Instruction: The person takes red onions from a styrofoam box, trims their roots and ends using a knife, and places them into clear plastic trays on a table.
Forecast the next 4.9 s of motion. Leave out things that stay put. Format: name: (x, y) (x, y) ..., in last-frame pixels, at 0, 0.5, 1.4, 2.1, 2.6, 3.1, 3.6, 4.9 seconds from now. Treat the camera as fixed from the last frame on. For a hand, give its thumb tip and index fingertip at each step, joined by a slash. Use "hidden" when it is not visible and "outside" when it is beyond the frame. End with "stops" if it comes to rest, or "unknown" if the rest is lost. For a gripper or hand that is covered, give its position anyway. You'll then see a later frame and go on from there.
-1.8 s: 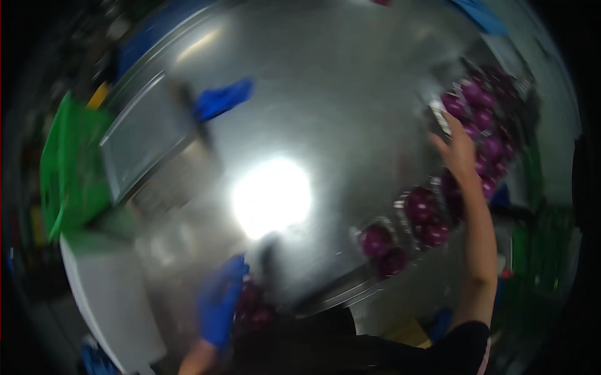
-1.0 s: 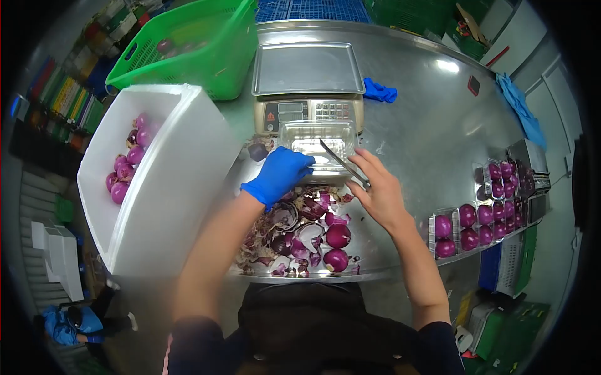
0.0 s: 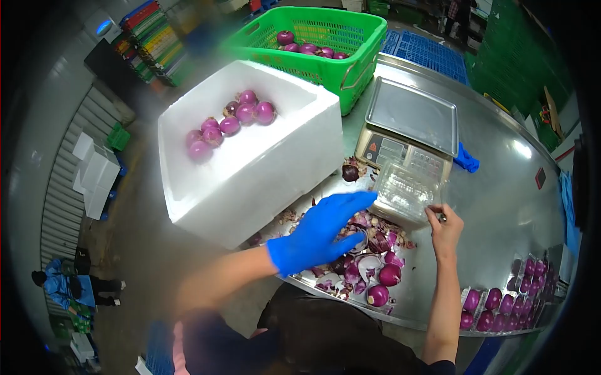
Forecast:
curved metal knife: (439, 216) (462, 267) hidden (337, 256) (322, 249) (300, 278) (321, 258) (312, 267)
clear plastic tray: (409, 190) (454, 245) hidden (442, 251) stops
red onion: hidden hidden (296, 143) (285, 129) (231, 211) (282, 270) (285, 258) (302, 260)
left hand: (360, 235)/(375, 196) (206, 148)/(213, 131) (250, 129)/(258, 115) (287, 137)/(288, 118) (226, 224)/(240, 172) (271, 280)/(295, 247) (281, 276)/(290, 227) (302, 285)/(297, 231)
right hand: (431, 210)/(434, 210) (454, 264)/(458, 264) (335, 250)/(337, 245) (331, 260)/(334, 248) (312, 261)/(324, 245) (303, 288)/(326, 282) (335, 267)/(338, 273) (316, 279)/(334, 275)

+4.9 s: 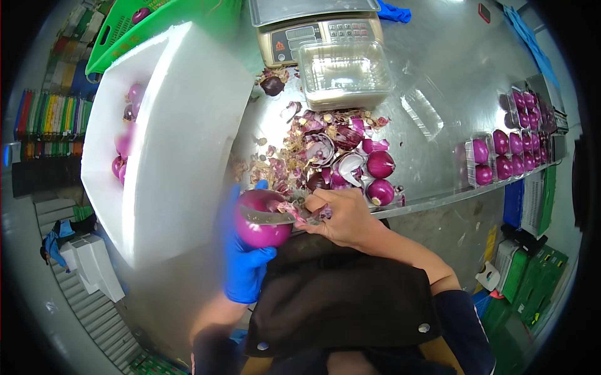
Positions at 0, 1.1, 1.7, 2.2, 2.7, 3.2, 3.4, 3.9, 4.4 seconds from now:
curved metal knife: (282, 217) hidden hidden hidden hidden (279, 195) (303, 195) (288, 224) (282, 233)
red onion: (264, 218) (440, 124) stops
red onion with long stem: (127, 174) (127, 174) (127, 174) (127, 174) (104, 174) (62, 173) (117, 199) (259, 227) (266, 235)
left hand: (278, 251)/(239, 189) (192, 251)/(168, 205) (77, 146)/(78, 136) (127, 153)/(122, 151) (134, 173)/(127, 168) (58, 190)/(62, 152) (73, 222)/(129, 164) (271, 251)/(254, 191) (277, 262)/(264, 201)
right hand: (295, 227)/(313, 209) (437, 132)/(448, 110) (311, 184)/(313, 173) (271, 192)/(273, 182) (265, 197)/(266, 185) (283, 201)/(281, 189) (293, 200)/(293, 192) (302, 235)/(320, 215) (296, 241)/(316, 218)

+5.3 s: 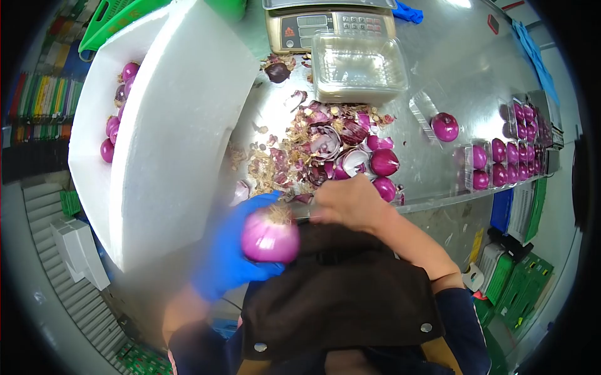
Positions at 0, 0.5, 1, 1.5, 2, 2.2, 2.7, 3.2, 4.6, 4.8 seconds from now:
curved metal knife: (302, 214) (323, 213) (287, 210) (330, 203) (470, 143) (472, 166) hidden hidden hidden hidden
clear plastic tray: (433, 115) (433, 115) (433, 115) (433, 115) (433, 115) (433, 115) (440, 112) (500, 107) (506, 117) (506, 117)
clear plastic tray: hidden hidden hidden hidden hidden hidden hidden hidden (411, 77) (457, 85)
red onion: (444, 127) (444, 127) (444, 127) (444, 127) (444, 127) (444, 127) (454, 121) (512, 119) (514, 127) (514, 127)
red onion with long stem: (270, 236) (251, 205) (265, 209) (289, 196) (449, 127) (452, 106) (453, 101) (511, 99) (513, 107) (513, 107)
left hand: (277, 269)/(265, 199) (212, 198)/(252, 182) (229, 204)/(260, 194) (266, 190)/(282, 176) (444, 141)/(432, 100) (444, 121)/(442, 86) (433, 142)/(424, 116) (423, 114)/(410, 78) (345, 154)/(362, 94) (161, 190)/(137, 140)
right hand: (313, 213)/(331, 202) (327, 219)/(340, 199) (297, 220)/(317, 197) (313, 232)/(317, 165) (451, 160)/(460, 143) (461, 155)/(474, 144) (447, 135)/(453, 110) (498, 117)/(511, 108) (455, 107)/(453, 91) (470, 111)/(471, 106)

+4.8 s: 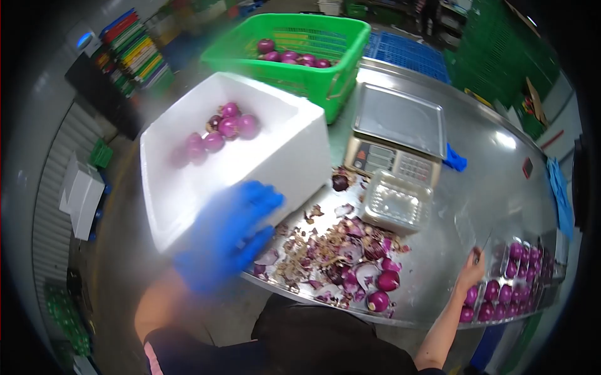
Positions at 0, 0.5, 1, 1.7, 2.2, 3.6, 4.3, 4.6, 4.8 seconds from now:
curved metal knife: hidden (456, 252) (382, 269) (320, 292) (319, 314) (314, 297) (311, 295) (333, 291) (329, 277)
clear plastic tray: (472, 230) (454, 245) stops
red onion: (247, 126) (241, 120) (249, 124) (299, 257) (327, 312) (320, 290) (323, 280) (321, 283) (328, 286)
left hand: (265, 228)/(276, 197) (234, 134)/(236, 118) (252, 139)/(249, 116) (277, 296)/(295, 236) (291, 321)/(329, 305) (291, 265)/(319, 285) (288, 267)/(309, 269) (287, 273)/(305, 269) (294, 277)/(312, 273)
right hand: (472, 253)/(474, 249) (441, 266)/(449, 259) (375, 264)/(379, 260) (328, 297)/(345, 276) (328, 321)/(347, 304) (322, 305)/(347, 297) (313, 296)/(323, 273) (321, 292)/(330, 270) (324, 284)/(333, 265)

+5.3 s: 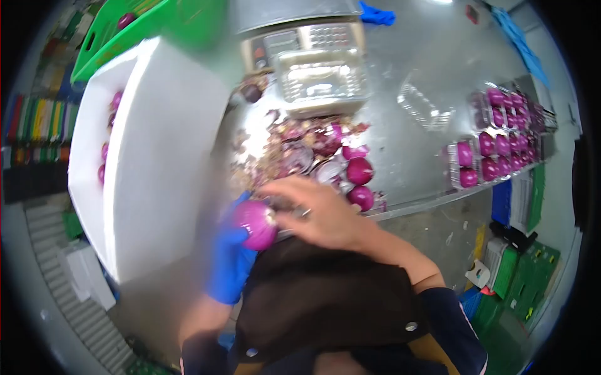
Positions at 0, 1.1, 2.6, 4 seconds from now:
curved metal knife: (286, 206) hidden (293, 179) (276, 208)
red onion: (254, 225) (442, 111) stops
red onion: hidden (78, 148) (85, 191) (221, 238)
left hand: (241, 226)/(249, 195) (61, 211)/(63, 192) (71, 216)/(85, 147) (233, 264)/(203, 198)
right hand: (275, 228)/(268, 180) (444, 110)/(453, 100) (274, 199)/(274, 178) (263, 226)/(265, 204)

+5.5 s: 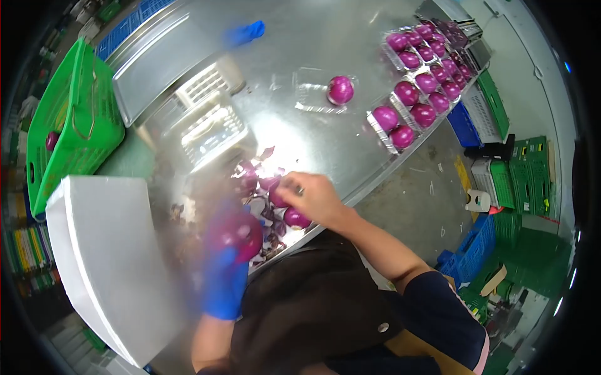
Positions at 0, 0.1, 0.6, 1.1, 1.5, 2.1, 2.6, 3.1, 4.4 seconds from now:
curved metal knife: (297, 190) (329, 159) (355, 91) (362, 60) (365, 42) (366, 42) (362, 43) (287, 126) (359, 129)
clear plastic tray: (324, 92) (324, 92) (324, 92) (332, 82) (377, 53) (380, 54) (386, 56) hidden hidden
clear plastic tray: hidden hidden hidden hidden hidden hidden hidden (200, 130) (327, 97)
red onion: (340, 90) (340, 90) (340, 90) (343, 84) (390, 59) (390, 63) (397, 63) hidden hidden
red onion: (236, 236) (265, 186) (317, 90) (320, 74) (373, 46) (375, 47) (380, 48) hidden hidden
left hand: (237, 243)/(224, 204) (277, 195)/(254, 156) (325, 95)/(307, 76) (310, 125)/(293, 111) (213, 163)/(201, 143) (217, 175)/(203, 147) (205, 172)/(205, 158) (208, 166)/(205, 150) (82, 314)/(69, 304)
right hand: (281, 193)/(285, 189) (314, 162)/(316, 154) (349, 105)/(356, 87) (328, 90)/(318, 72) (365, 58)/(378, 42) (363, 52)/(380, 45) (360, 58)/(373, 40) (288, 146)/(287, 133) (349, 112)/(353, 114)

